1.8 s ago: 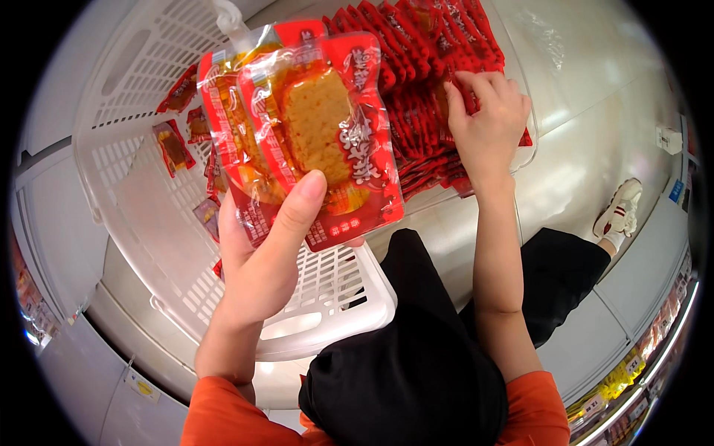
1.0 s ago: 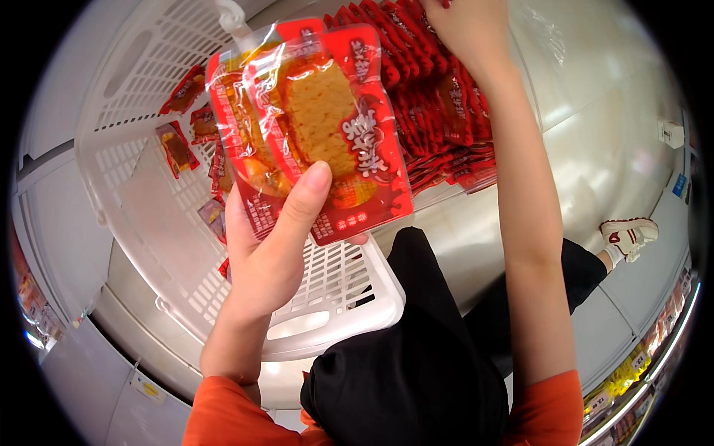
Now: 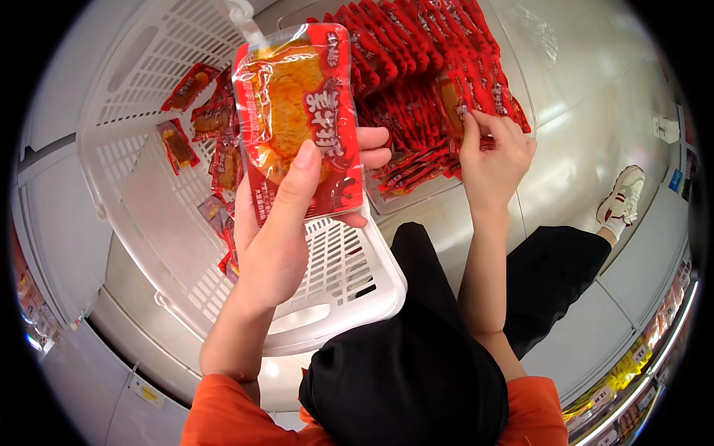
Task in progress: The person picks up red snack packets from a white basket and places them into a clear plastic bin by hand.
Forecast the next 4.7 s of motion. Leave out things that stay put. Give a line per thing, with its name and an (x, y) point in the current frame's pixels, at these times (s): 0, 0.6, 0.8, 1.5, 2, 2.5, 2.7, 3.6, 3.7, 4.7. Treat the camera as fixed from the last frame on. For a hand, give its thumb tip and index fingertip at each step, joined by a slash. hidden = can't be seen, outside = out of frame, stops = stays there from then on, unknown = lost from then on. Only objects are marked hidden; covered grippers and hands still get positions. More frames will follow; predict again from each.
red snack packet: (297, 117) (366, 106) (360, 110) (406, 160) (401, 173) (449, 103) (505, 105) (442, 96) (436, 90) (430, 96)
left hand: (302, 130)/(356, 121) (350, 165)/(352, 126) (365, 168)/(362, 126) (380, 156)/(354, 109) (365, 149)/(340, 130) (386, 179)/(366, 156) (397, 191)/(391, 157) (378, 204)/(384, 161) (352, 183)/(357, 139) (255, 196)/(246, 194)
right hand: (470, 117)/(472, 119) (457, 95)/(460, 94) (468, 93)/(465, 88) (465, 164)/(457, 101) (430, 205)/(432, 171) (502, 115)/(504, 84) (512, 94)/(515, 86) (440, 93)/(453, 99) (436, 91)/(448, 97) (463, 97)/(471, 89)

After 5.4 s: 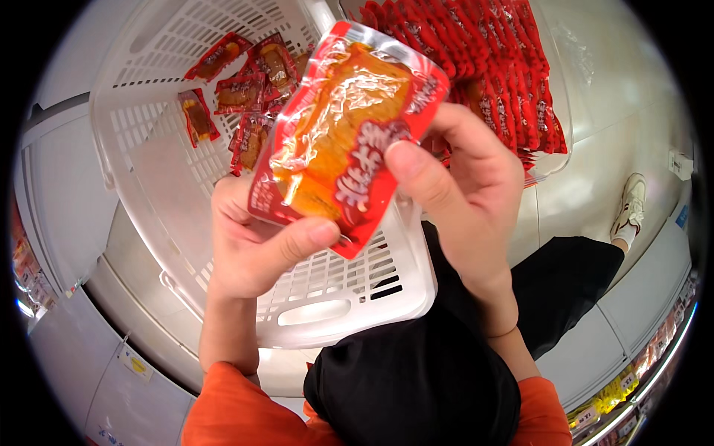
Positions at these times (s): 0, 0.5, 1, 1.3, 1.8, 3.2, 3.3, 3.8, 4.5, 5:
red snack packet: (346, 136) (346, 113) (506, 89) (495, 99) (498, 108) (459, 86) (453, 84) stops
red snack packet: hidden hidden hidden hidden hidden (271, 178) (272, 167) (287, 192) (351, 127) (588, 84)
red snack packet: hidden hidden hidden hidden hidden (306, 131) (308, 126) (283, 148) (314, 215) (300, 187)
left hand: (329, 226)/(336, 196) (332, 201)/(335, 174) (301, 197)/(288, 169) (295, 209)/(279, 171) (292, 233)/(271, 179) (240, 177)/(241, 142) (231, 168)/(238, 126) (265, 193)/(248, 136) (301, 229)/(290, 144) (300, 198)/(290, 125)
right hand: (391, 162)/(391, 133) (387, 135)/(387, 122) (536, 101)/(536, 89) (521, 106)/(522, 98) (510, 110)/(514, 104) (434, 132)/(450, 77) (365, 188)/(372, 121) (390, 179)/(404, 152) (453, 167)/(470, 104) (615, 112)/(612, 96)

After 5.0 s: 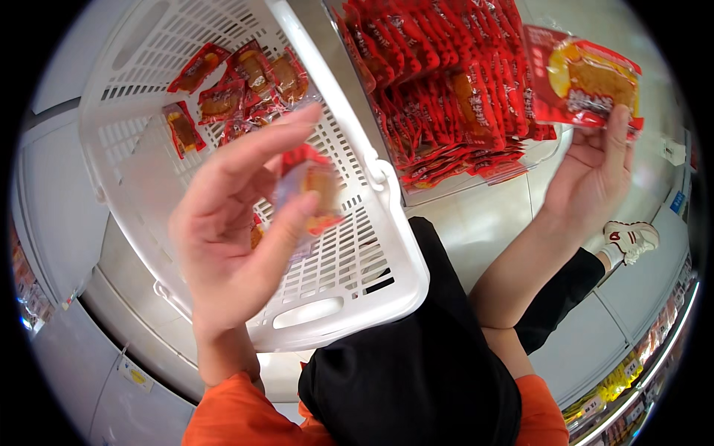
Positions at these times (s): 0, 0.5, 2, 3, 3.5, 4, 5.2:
red snack packet: (585, 84) (472, 106) hidden hidden hidden hidden hidden
red snack packet: (307, 192) (311, 191) (326, 171) (486, 115) hidden hidden hidden
left hand: (306, 204)/(295, 129) (270, 180)/(252, 138) (300, 258)/(322, 212) (293, 206)/(261, 155) (294, 201)/(282, 179) (297, 218)/(280, 191) (315, 203)/(276, 144)
right hand: (611, 111)/(608, 95) (485, 101)/(489, 96) (373, 236)/(402, 230) (509, 120)/(513, 127) (449, 118)/(453, 120) (457, 105)/(472, 108) (537, 174)/(556, 176)

